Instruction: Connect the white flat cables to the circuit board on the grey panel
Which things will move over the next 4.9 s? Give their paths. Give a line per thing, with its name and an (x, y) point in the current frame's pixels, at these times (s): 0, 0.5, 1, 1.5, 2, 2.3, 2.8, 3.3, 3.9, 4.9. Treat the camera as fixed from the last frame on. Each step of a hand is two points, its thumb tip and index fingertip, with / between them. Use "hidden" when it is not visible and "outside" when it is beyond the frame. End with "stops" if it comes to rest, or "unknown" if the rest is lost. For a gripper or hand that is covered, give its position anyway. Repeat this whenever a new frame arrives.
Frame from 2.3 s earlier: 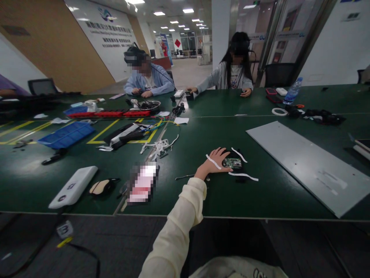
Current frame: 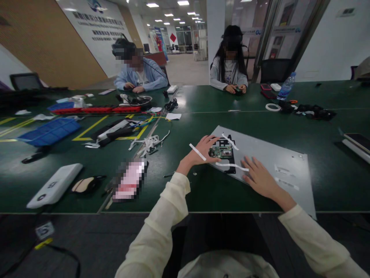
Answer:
grey panel: (257, 168) (245, 172) (234, 167) (224, 163) stops
circuit board in black housing with wires: (221, 151) (227, 155) (230, 154) (225, 153) stops
white flat strip: (198, 152) (203, 157) (210, 155) (202, 158) (164, 209) (171, 202) (209, 154) (218, 148) (223, 151) (224, 151)
white flat strip: (230, 141) (236, 147) (237, 146) (232, 146) (233, 147) stops
white flat strip: (232, 165) (239, 172) (243, 168) (239, 167) (236, 166) stops
left hand: (221, 162)/(220, 138) (227, 167)/(226, 143) (230, 165)/(228, 144) (221, 161)/(215, 141) (182, 188)/(179, 178) (189, 181)/(186, 168) (225, 164)/(221, 144) (229, 152)/(228, 139) (229, 146)/(229, 143) (229, 147)/(231, 144)
right hand: (245, 177)/(242, 163) (277, 179)/(278, 165) unknown

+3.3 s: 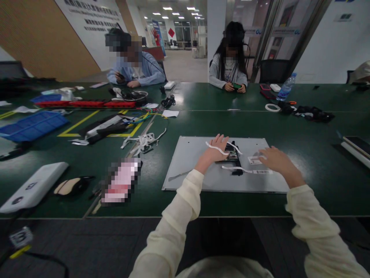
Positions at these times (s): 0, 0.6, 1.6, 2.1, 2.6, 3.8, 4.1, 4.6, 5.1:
white flat strip: (217, 148) (223, 152) (223, 152) (223, 152) (218, 151) (228, 196) stops
left hand: (229, 153)/(228, 139) (229, 147)/(229, 143) (229, 148)/(231, 144) (229, 148)/(231, 146) (227, 147)/(229, 139) (237, 182)/(238, 167) stops

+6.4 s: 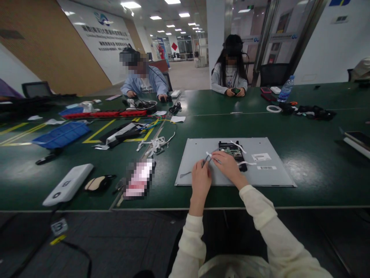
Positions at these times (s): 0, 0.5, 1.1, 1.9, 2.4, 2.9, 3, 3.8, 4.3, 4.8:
white flat strip: (209, 154) (209, 155) (211, 154) (208, 155) (209, 154) (210, 158) (211, 160) (221, 184) (223, 203) (224, 205)
left hand: (206, 169)/(209, 161) (205, 169)/(211, 161) (206, 169)/(211, 161) (206, 168)/(209, 160) (207, 162)/(209, 153) (211, 161)/(209, 153) (212, 162)/(210, 153) (215, 166)/(212, 159) (211, 172)/(207, 162) (217, 173)/(206, 158)
right hand: (214, 159)/(210, 159) (214, 164)/(210, 163) (215, 162)/(210, 160) (213, 163)/(210, 163) (215, 166)/(210, 165) (212, 182)/(211, 168) (213, 182)/(212, 169) (218, 186)/(218, 176) (226, 189)/(221, 179) (219, 189)/(223, 169)

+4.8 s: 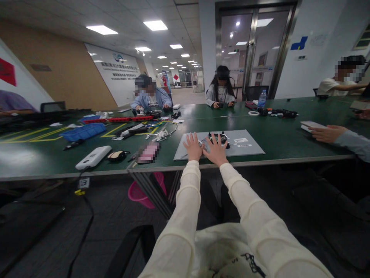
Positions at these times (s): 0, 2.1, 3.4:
left hand: (203, 143)/(196, 133) (248, 185)/(252, 150) (206, 140)/(202, 133)
right hand: (204, 150)/(206, 137) (225, 159)/(219, 154) (235, 136)/(233, 133)

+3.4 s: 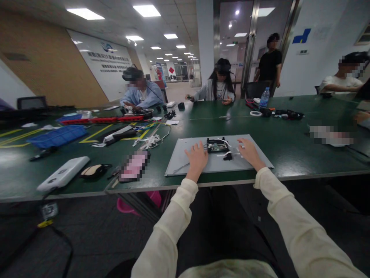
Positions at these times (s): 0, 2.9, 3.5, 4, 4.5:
left hand: (206, 151)/(201, 141) (213, 206)/(215, 197) (206, 160)/(201, 151) (207, 161)/(205, 154) (206, 163)/(205, 156)
right hand: (240, 146)/(238, 141) (244, 202)/(239, 201) (238, 157)/(238, 150) (238, 160)/(236, 154) (238, 162)/(236, 156)

